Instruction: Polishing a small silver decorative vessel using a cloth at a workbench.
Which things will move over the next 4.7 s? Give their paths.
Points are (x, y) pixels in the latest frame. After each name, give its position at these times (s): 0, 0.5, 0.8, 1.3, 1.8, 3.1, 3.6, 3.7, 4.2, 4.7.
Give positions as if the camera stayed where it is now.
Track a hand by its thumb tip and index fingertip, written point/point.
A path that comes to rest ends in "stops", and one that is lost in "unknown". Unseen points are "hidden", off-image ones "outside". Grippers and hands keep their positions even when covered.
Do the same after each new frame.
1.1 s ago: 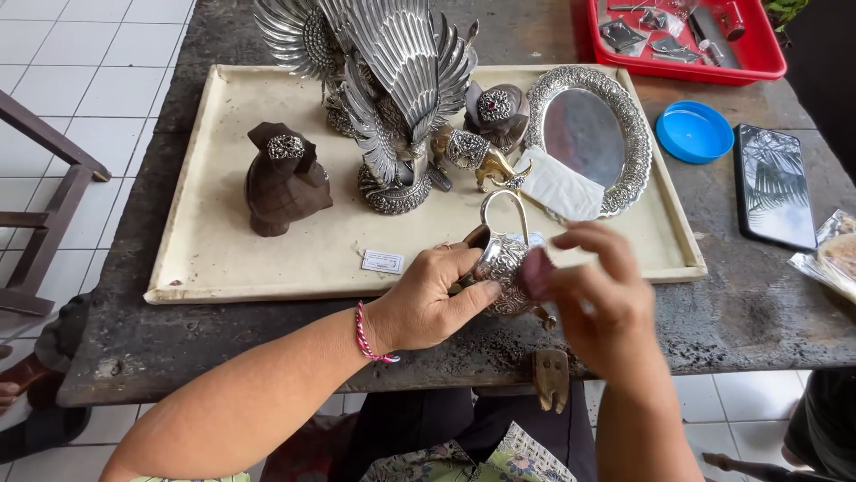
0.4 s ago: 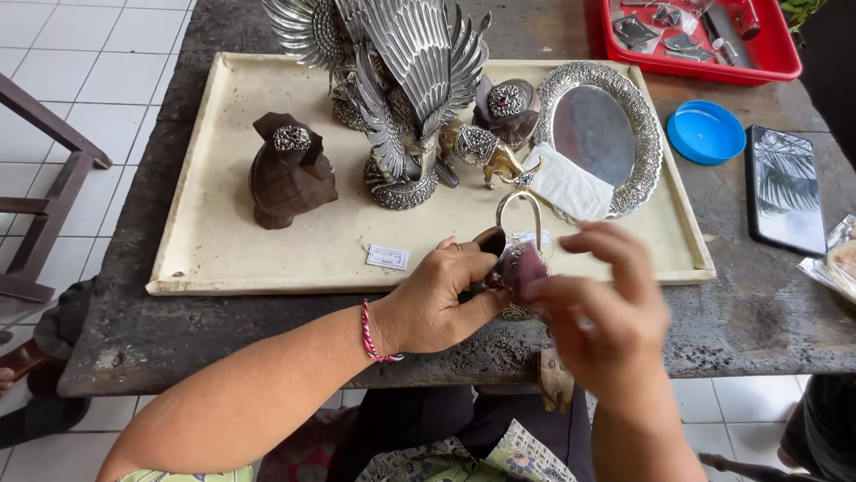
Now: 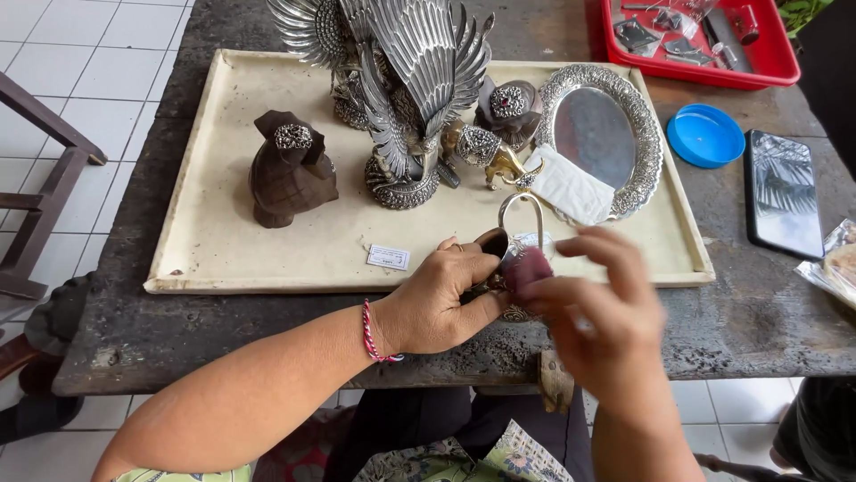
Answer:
maroon polishing cloth: (528, 274) (529, 276) (585, 260) (607, 291) (556, 264) (518, 288) (528, 268) (549, 256) (523, 280) (530, 278)
right hand: (541, 285)/(531, 292) (547, 286)/(536, 287) (608, 261)/(604, 268) (630, 296)/(634, 288) (570, 260)/(569, 274) (529, 300)/(517, 302) (540, 268)/(541, 268) (569, 255)/(567, 260) (529, 286)/(522, 292) (547, 281)/(541, 286)

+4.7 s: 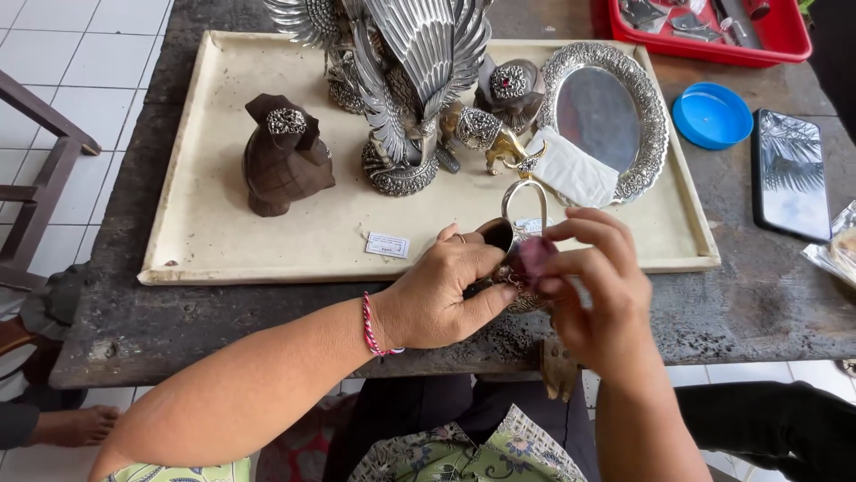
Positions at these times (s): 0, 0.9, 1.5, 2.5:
maroon polishing cloth: (534, 262) (561, 244) (530, 259) (536, 251)
left hand: (510, 292)/(479, 295) (508, 262)/(485, 279) (515, 272)/(491, 284) (508, 281)/(482, 287)
right hand: (551, 265)/(545, 270) (574, 242)/(582, 248) (527, 269)/(532, 277) (543, 258)/(552, 257)

